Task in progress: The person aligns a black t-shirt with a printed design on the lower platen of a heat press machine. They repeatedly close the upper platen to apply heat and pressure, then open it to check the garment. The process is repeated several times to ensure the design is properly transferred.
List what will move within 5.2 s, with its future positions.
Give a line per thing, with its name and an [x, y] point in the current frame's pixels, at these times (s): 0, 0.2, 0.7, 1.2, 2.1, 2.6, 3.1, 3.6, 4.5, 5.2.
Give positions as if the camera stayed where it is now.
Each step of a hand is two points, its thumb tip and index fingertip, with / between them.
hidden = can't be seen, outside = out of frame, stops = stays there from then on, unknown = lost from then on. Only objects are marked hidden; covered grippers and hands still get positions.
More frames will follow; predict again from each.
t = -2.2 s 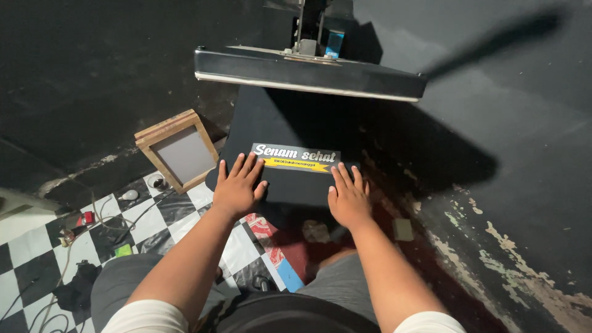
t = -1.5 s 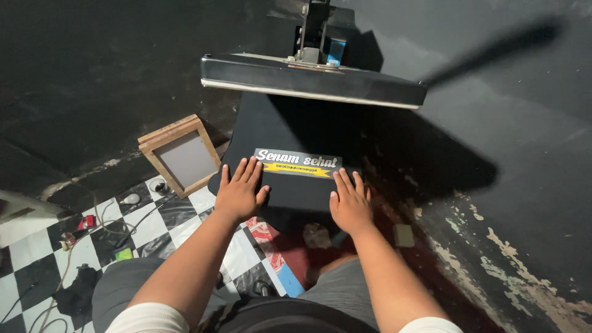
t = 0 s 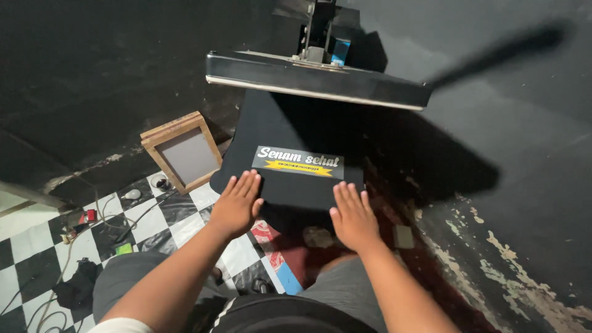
black heat press upper platen with handle: [317, 79] [317, 79] [317, 79] [319, 80] [302, 132] [300, 142] stops
left hand: [263, 201]/[259, 177] [258, 176]/[246, 155] [224, 158]/[214, 149] [227, 43]/[207, 62] [221, 147]/[208, 163] [224, 166]/[218, 186] [225, 173]/[220, 188] [278, 203]/[270, 177] [267, 152]/[259, 134] [269, 159]/[255, 134]
right hand: [332, 210]/[337, 187] [346, 189]/[356, 171] [371, 186]/[380, 174] [421, 76]/[419, 95] [379, 165]/[389, 180] [372, 184]/[378, 200] [368, 192]/[374, 204] [323, 200]/[328, 180] [337, 162]/[340, 144] [332, 167]/[345, 139]

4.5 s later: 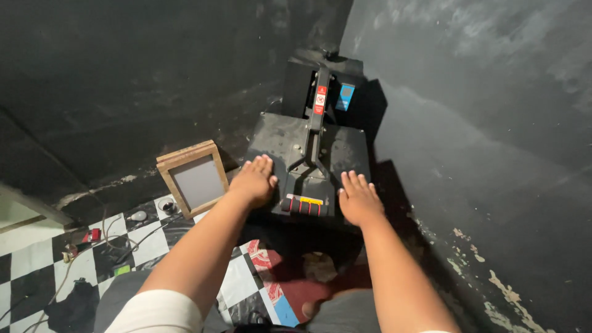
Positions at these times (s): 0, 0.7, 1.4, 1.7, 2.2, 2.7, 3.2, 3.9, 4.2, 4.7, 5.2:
left hand: [276, 178]/[270, 161] [278, 183]/[267, 160] [284, 187]/[273, 167] [283, 184]/[269, 157] [284, 187]/[272, 166] stops
right hand: [341, 190]/[344, 174] [337, 193]/[349, 169] [338, 196]/[345, 178] [338, 194]/[351, 168] [336, 197]/[344, 178] [339, 192]/[359, 167] [334, 196]/[343, 178] [334, 198]/[342, 177] [334, 195]/[342, 175] [336, 193]/[353, 167] [332, 195]/[346, 172]

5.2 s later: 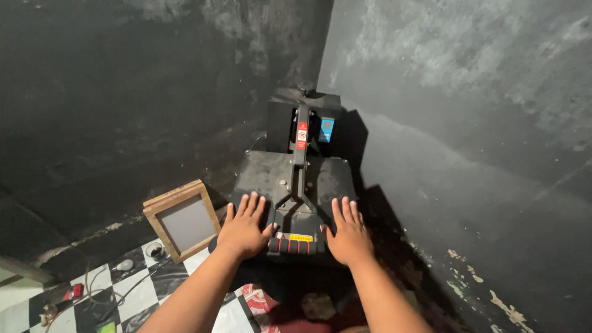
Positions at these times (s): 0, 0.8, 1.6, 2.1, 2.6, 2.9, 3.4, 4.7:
left hand: [276, 224]/[264, 200] [275, 224]/[266, 203] [274, 225]/[266, 202] [273, 220]/[259, 189] [274, 223]/[267, 203] [274, 220]/[264, 193] [275, 224]/[267, 204] [266, 218]/[266, 200]
right hand: [323, 226]/[334, 201] [323, 227]/[329, 207] [326, 229]/[329, 206] [326, 223]/[341, 195] [326, 227]/[328, 206] [333, 224]/[342, 198] [328, 226]/[329, 209] [320, 222]/[320, 204]

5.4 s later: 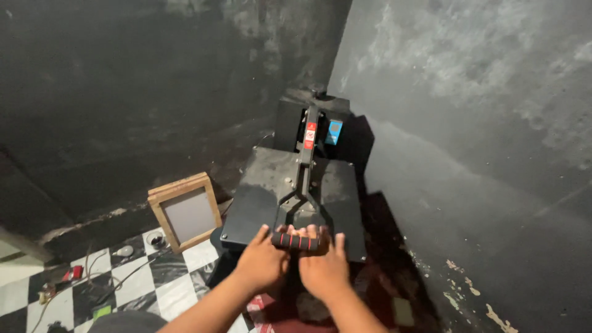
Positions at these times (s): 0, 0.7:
left hand: [288, 260]/[298, 233] [240, 196]/[236, 201]
right hand: [303, 253]/[299, 230] [281, 250]/[285, 241]

